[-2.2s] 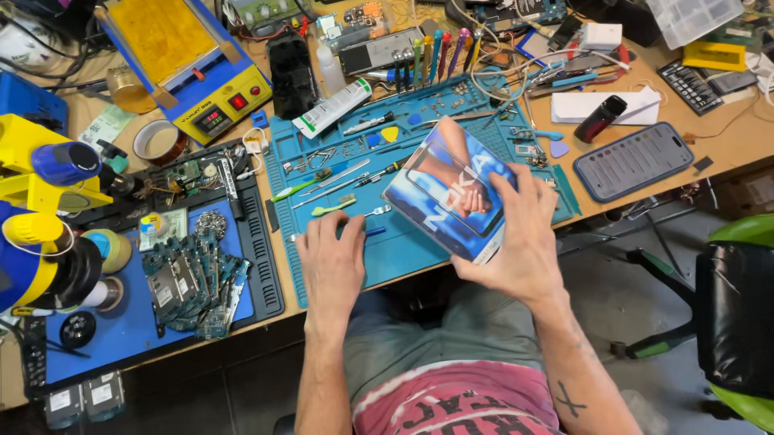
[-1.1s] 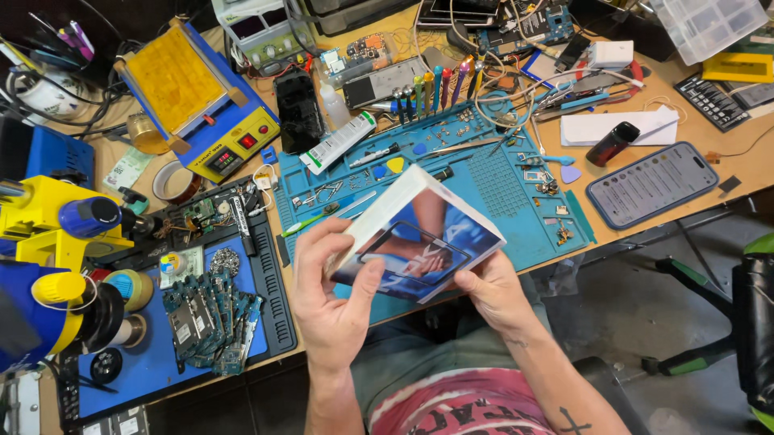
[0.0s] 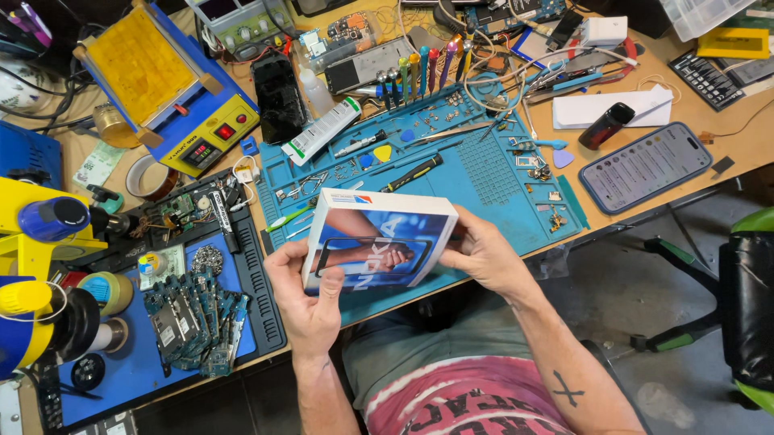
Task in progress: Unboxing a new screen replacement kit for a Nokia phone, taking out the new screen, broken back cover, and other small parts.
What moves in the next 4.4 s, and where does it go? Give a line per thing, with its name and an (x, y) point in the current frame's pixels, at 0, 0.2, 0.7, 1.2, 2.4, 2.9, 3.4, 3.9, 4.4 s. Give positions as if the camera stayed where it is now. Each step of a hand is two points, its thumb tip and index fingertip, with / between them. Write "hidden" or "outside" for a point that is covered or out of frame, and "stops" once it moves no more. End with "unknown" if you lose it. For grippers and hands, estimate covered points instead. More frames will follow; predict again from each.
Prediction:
blue Nokia box sleeve: (379, 245) (380, 239) (360, 246) (324, 226) (256, 234) (262, 228) (267, 223) stops
white inner box with flap: hidden hidden (435, 239) (417, 227) (413, 234) (416, 237) (407, 240) stops
opened phone chassis with screen: hidden hidden (425, 269) (413, 253) (419, 262) stops
black motherboard cover plate: hidden hidden hidden (402, 256) (424, 261) stops
left hand: (343, 274)/(309, 257) (344, 267)/(312, 249) (315, 272)/(289, 262) (267, 247)/(257, 246) (214, 292)/(217, 289) (231, 280)/(219, 287) (396, 303)/(380, 285) (396, 296)/(394, 292) (402, 297)/(400, 293)
right hand: (428, 261)/(424, 216) (430, 253)/(426, 219) (430, 259)/(427, 229) (444, 236)/(447, 183) (445, 220)/(453, 171) (447, 225)/(460, 178) (407, 244)/(388, 214) (395, 175)/(406, 168) (420, 220)/(399, 172)

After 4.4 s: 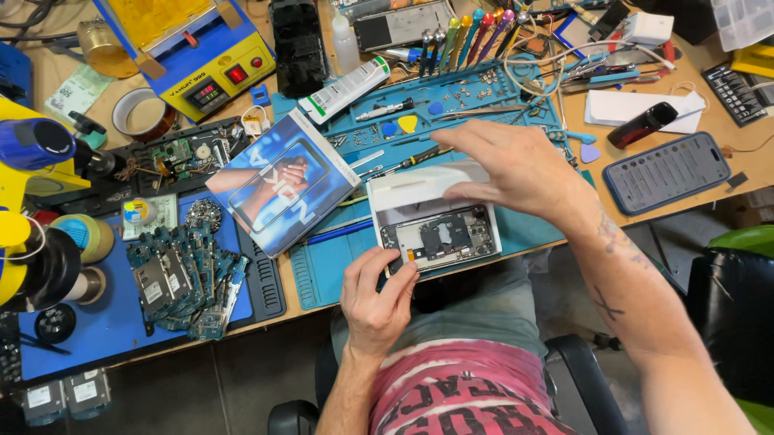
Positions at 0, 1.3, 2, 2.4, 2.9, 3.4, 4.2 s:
white inner box with flap: (434, 221) (428, 204) (429, 210) (428, 210) (433, 197) (477, 182) (503, 185)
opened phone chassis with screen: (437, 240) (437, 240) (444, 235) (439, 239) (432, 229) (357, 240) (417, 230)
broken black back cover: hidden hidden hidden hidden hidden (466, 216) (489, 222)
black motherboard cover plate: (444, 237) (444, 237) (443, 233) (447, 242) (436, 214) (333, 220) hidden
left hand: (419, 277)/(416, 272) (409, 269)/(414, 270) (437, 267)/(419, 218) (440, 263)/(425, 222) (426, 236)/(419, 218) (336, 251)/(334, 247) (422, 234)/(410, 206)
right hand: (448, 199)/(435, 146) (450, 122)/(450, 124) (471, 174)/(451, 153) (481, 168)/(450, 156) (488, 146)/(472, 170) (553, 128)/(560, 168) (606, 131)/(579, 134)

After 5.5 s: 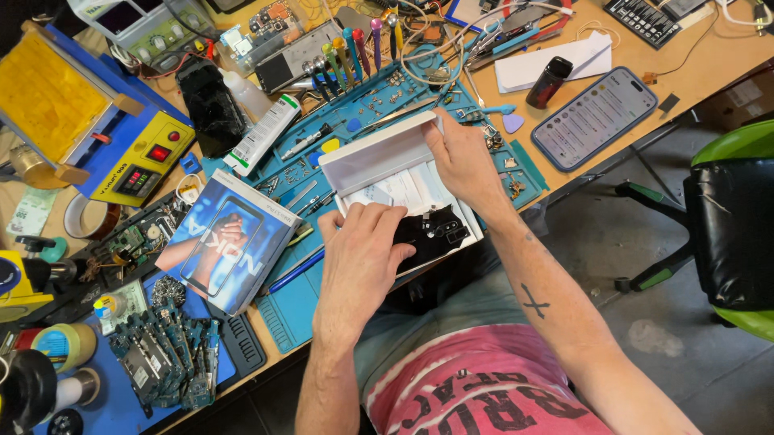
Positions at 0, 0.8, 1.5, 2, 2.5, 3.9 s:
broken black back cover: (426, 236) (401, 213) (332, 227) (360, 222) (368, 240) (396, 284)
left hand: (416, 257)/(406, 218) (388, 220)/(392, 224) (309, 238)/(303, 232) (337, 227)/(330, 222) (348, 256)/(337, 246) (382, 275)/(383, 283)
right hand: (432, 127)/(430, 145) (421, 159)/(423, 131) (425, 397)/(476, 372) unknown

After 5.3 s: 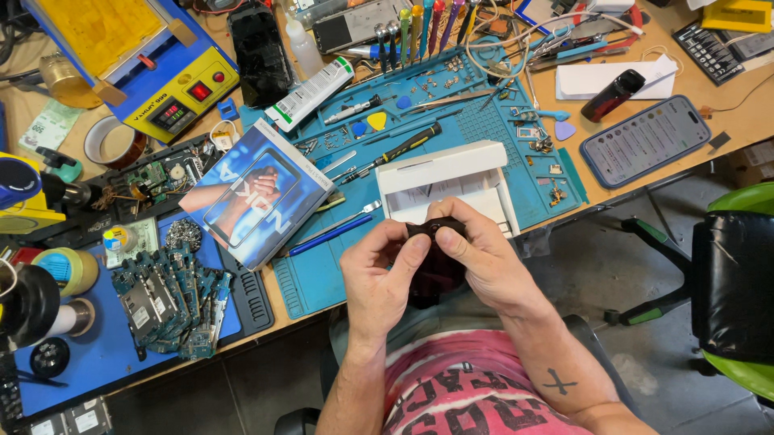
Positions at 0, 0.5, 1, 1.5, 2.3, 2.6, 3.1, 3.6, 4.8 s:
white inner box with flap: (446, 193) (446, 193) (446, 193) (446, 193) (446, 193) (447, 205) (446, 206) (466, 134) (590, 18)
broken black back cover: (435, 260) (432, 258) (441, 258) (438, 256) (496, 258) (601, 199) (596, 212) (619, 217) (512, 172)
left hand: (426, 241)/(426, 251) (424, 245)/(421, 246) (432, 280)/(447, 290) (429, 283)/(440, 294) (430, 277)/(407, 262) (430, 281)/(391, 220) (425, 273)/(404, 209) (457, 216)/(415, 156) (551, 191)/(563, 188)
right hand: (442, 234)/(432, 240) (436, 249)/(438, 245) (465, 280)/(474, 282) (479, 266)/(472, 285) (518, 251)/(518, 261) (587, 222)/(606, 205) (585, 224)/(607, 216) (603, 231)/(619, 218) (529, 180)/(534, 157)

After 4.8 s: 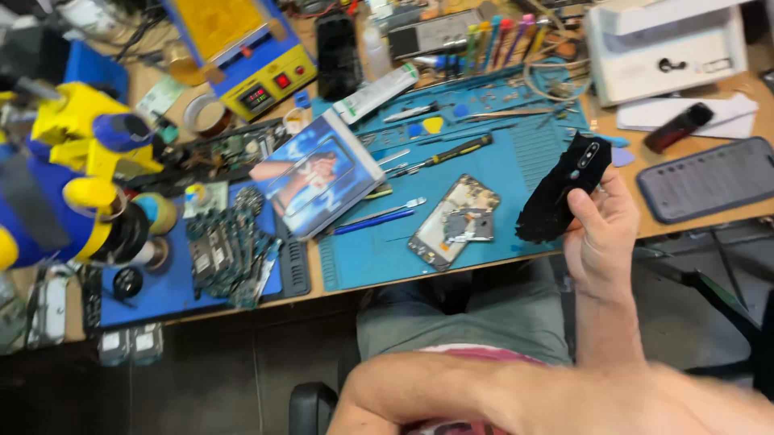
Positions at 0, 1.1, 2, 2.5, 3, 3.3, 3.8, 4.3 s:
blue Nokia box sleeve: (317, 175) (317, 175) (447, 52) hidden hidden hidden hidden hidden
opened phone chassis with screen: (453, 222) (453, 222) (453, 222) (453, 222) (453, 222) (453, 222) (465, 204) (404, 183)
broken black back cover: (564, 187) (512, 176) (501, 180) (497, 199) (524, 184) (556, 178) stops
black motherboard cover plate: (469, 226) (469, 226) (469, 226) (469, 226) (469, 226) (469, 226) (469, 226) (411, 189)
right hand: (580, 197)/(589, 175) (521, 180)/(537, 151) (507, 182)/(511, 172) (502, 204)/(509, 196) (539, 189)/(541, 171) (571, 176)/(571, 160) stops

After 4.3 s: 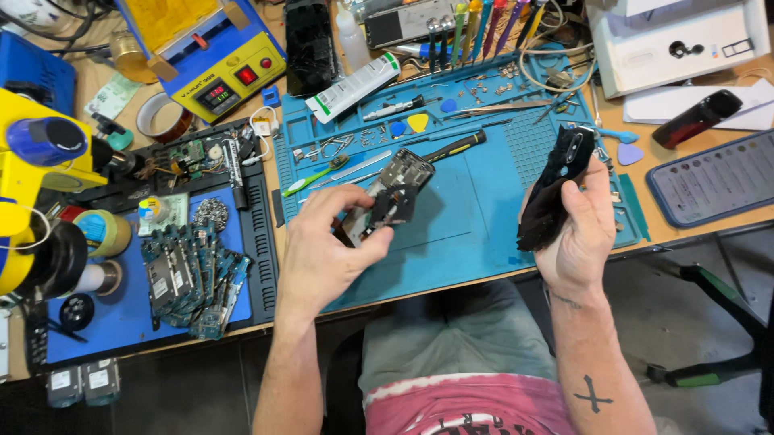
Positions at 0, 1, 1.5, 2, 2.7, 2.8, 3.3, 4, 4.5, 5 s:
opened phone chassis with screen: (385, 201) (461, 233) (456, 258) (452, 254) (455, 256) (456, 256) (455, 287) (413, 298) (365, 226) (444, 201)
broken black back cover: (555, 188) (561, 187) (550, 187) (542, 173) (540, 182) (539, 184) (524, 187) (530, 184) (521, 183) (519, 158)
black motherboard cover plate: (394, 205) (469, 196) (467, 214) (466, 208) (467, 208) (467, 209) (476, 238) stops
left hand: (394, 239)/(375, 215) (454, 273)/(444, 229) (449, 294)/(442, 250) (446, 288)/(441, 242) (447, 293)/(438, 234) (456, 289)/(441, 235) (436, 315)/(434, 278) (399, 335)/(398, 290) (381, 260)/(348, 242) (456, 235)/(417, 223)
right hand: (573, 184)/(573, 164) (580, 182)/(574, 164) (565, 189)/(576, 151) (551, 176)/(606, 122) (547, 182)/(598, 126) (548, 182)/(597, 126) (533, 189)/(555, 133) (545, 194)/(541, 158) (533, 206)/(525, 170) (503, 213)/(497, 181)

